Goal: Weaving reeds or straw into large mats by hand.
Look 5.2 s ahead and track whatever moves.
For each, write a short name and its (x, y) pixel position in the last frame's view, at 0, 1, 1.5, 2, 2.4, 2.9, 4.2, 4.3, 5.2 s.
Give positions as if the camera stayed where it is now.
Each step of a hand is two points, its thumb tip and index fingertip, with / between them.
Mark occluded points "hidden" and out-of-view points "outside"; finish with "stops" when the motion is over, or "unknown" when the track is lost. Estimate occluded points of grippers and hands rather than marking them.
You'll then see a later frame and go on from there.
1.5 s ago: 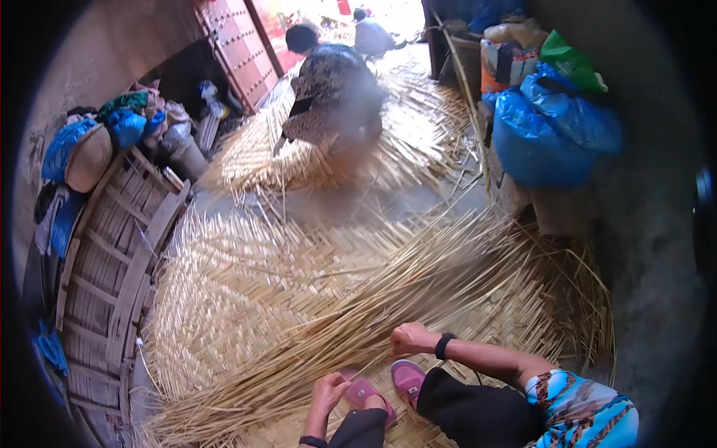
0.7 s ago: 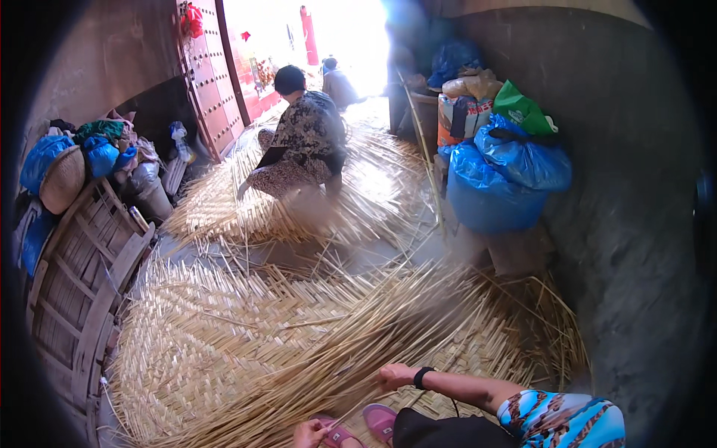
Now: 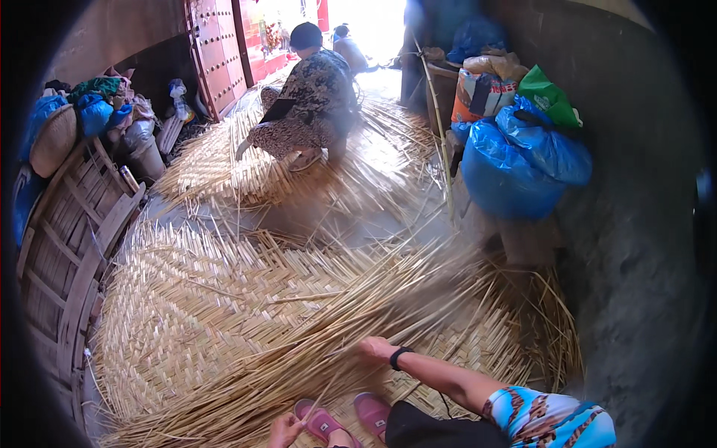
large bundle of loose reeds: (319, 353) (319, 353) (325, 340) (289, 333) (280, 370) stops
long split reed strip: (336, 379) (333, 386) (342, 379) (310, 365) (337, 400) (345, 422) (350, 418) (350, 418) (355, 421)
left hand: (305, 421)/(300, 424) (291, 421)/(280, 429) (293, 410)/(287, 415) (277, 408)/(273, 414) (300, 427)/(291, 432) outside outside outside outside
right hand: (361, 357)/(364, 355) (376, 367)/(381, 366) (381, 369)/(382, 367) (343, 340)/(348, 341) (387, 374)/(392, 371) (397, 389)/(403, 386) (401, 387)/(406, 386) (401, 388)/(406, 387) (382, 352)/(377, 349)

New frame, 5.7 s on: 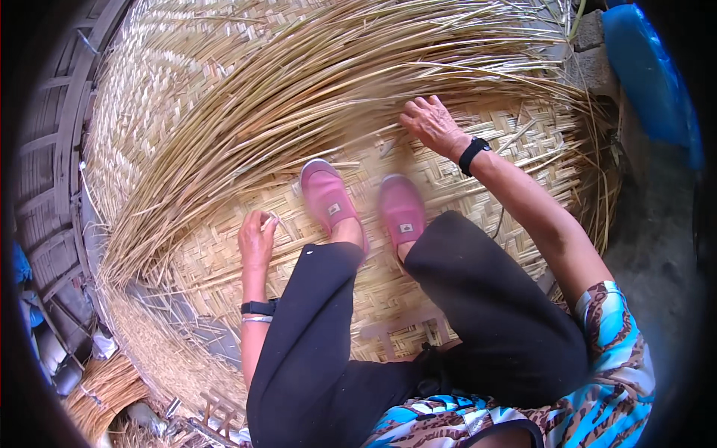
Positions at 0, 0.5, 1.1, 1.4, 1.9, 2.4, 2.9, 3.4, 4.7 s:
long pale reed strip: (375, 132) (368, 176) (343, 171) (321, 191) (349, 224) (397, 160) (361, 179) (375, 197) (381, 209)
left hand: (275, 222)/(265, 220) (301, 199)/(298, 183) (282, 177)/(253, 167) (186, 223)/(202, 213) (181, 427)/(127, 363) (136, 323)/(120, 278) (311, 205)/(313, 189) (342, 212)/(341, 209) (360, 216)/(356, 209)
right hand: (412, 124)/(408, 119) (397, 174)/(393, 170) (445, 165)/(449, 163) (466, 164)/(471, 161) (446, 146)/(448, 146) (445, 153)/(452, 153) (424, 172)/(427, 169) (407, 199)/(401, 193) (382, 214)/(387, 207)

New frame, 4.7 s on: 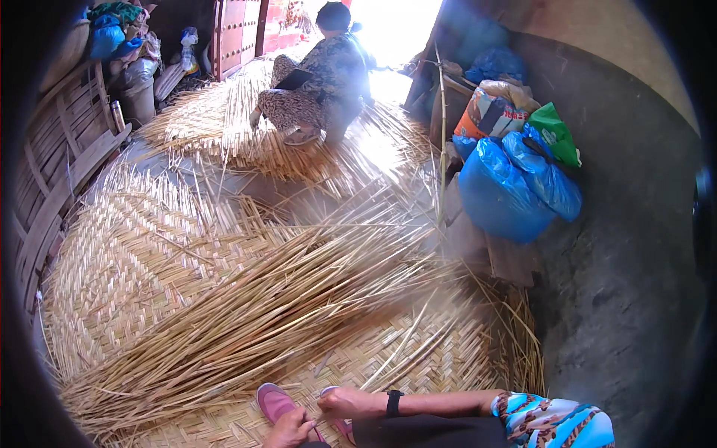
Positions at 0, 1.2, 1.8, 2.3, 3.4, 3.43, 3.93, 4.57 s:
long pale reed strip: (327, 411) (308, 377) (285, 375) (294, 379) hidden hidden hidden hidden
left hand: (312, 420)/(307, 415) (264, 416)/(255, 418) (237, 411)/(235, 415) (240, 418)/(237, 422) (264, 423)/(257, 420) (263, 422)/(256, 419) (251, 415)/(243, 407) outside
right hand: (329, 414)/(331, 409) (342, 362)/(346, 362) (342, 349)/(342, 343) (340, 358)/(347, 353) (369, 366)/(367, 361) (370, 367)/(367, 361) (442, 372)/(441, 368) (444, 383)/(443, 379)

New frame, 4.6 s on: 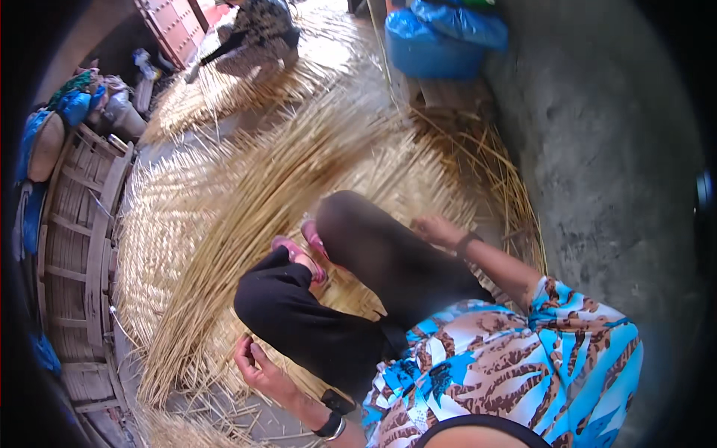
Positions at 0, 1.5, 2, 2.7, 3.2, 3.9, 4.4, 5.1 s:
long tan reed strip: hidden hidden hidden (271, 220) (251, 233) (208, 277) hidden (212, 153)
left hand: (252, 345)/(249, 337) (277, 300)/(279, 301) (281, 298)/(284, 298) (279, 294)/(283, 294) (205, 314)/(214, 304) (159, 413)/(158, 397) (160, 447)/(159, 432) (174, 351)/(153, 341)
right hand: (416, 233)/(416, 230) (275, 210)/(273, 206) (276, 211)/(275, 207) (279, 209)/(276, 209) (279, 206)/(278, 202) (229, 252)/(178, 249) unknown

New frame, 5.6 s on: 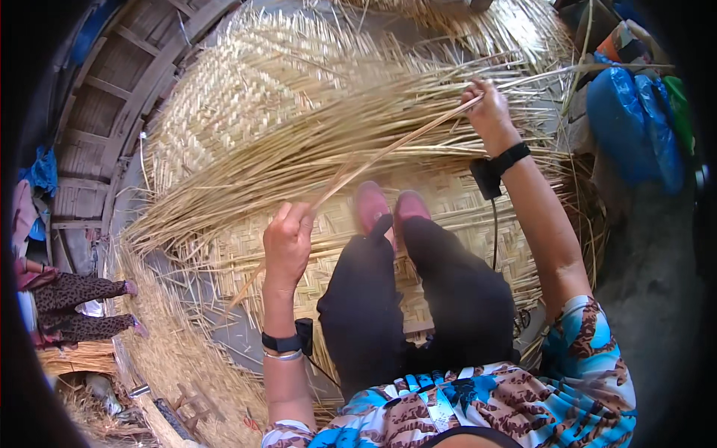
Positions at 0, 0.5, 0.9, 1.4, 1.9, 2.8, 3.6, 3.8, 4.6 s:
long tan reed strip: (403, 141) (356, 173) (328, 208) (336, 231) (338, 190) (445, 170) (390, 206) (386, 202) (397, 206)
left hand: (313, 215)/(311, 210) (308, 223)/(306, 227) (299, 238)/(298, 242) (325, 266)/(324, 271) (320, 287)/(315, 289) (200, 284)/(216, 278) (251, 214)/(247, 215) (349, 210)/(349, 209) (381, 212)/(380, 204)
right hand: (484, 78)/(470, 81) (372, 176)/(368, 170) (371, 195)/(362, 190) (350, 167)/(350, 159) (382, 166)/(371, 146) (473, 148)/(463, 113) (415, 186)/(423, 184) (408, 191)/(417, 187) (414, 203)/(419, 203)

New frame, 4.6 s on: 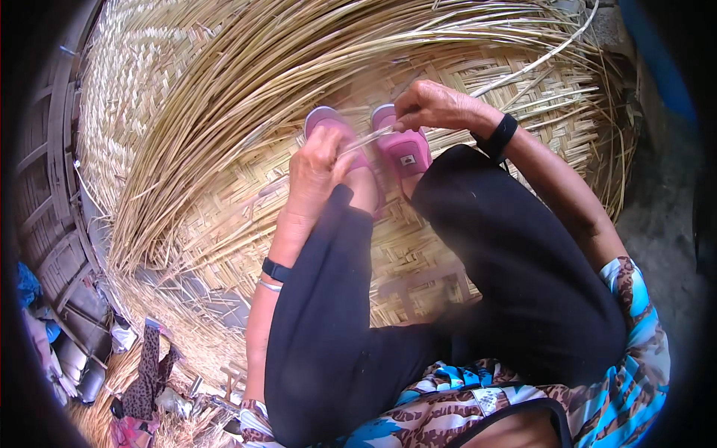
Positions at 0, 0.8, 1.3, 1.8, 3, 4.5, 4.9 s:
long tan reed strip: (372, 138) (380, 137) (367, 125) (360, 127) (346, 119) (379, 144) (384, 143)
left hand: (350, 151)/(345, 142) (354, 148)/(352, 146) (340, 146)/(327, 142) (321, 158)/(311, 160) (295, 156)/(288, 160) (320, 173)/(316, 174) (325, 167)/(319, 170)
right hand: (398, 129)/(404, 124) (401, 128)/(411, 130) (405, 107)/(412, 101) (421, 92)/(430, 87) (395, 93)/(398, 93) (433, 119)/(442, 116) (458, 109)/(464, 107)

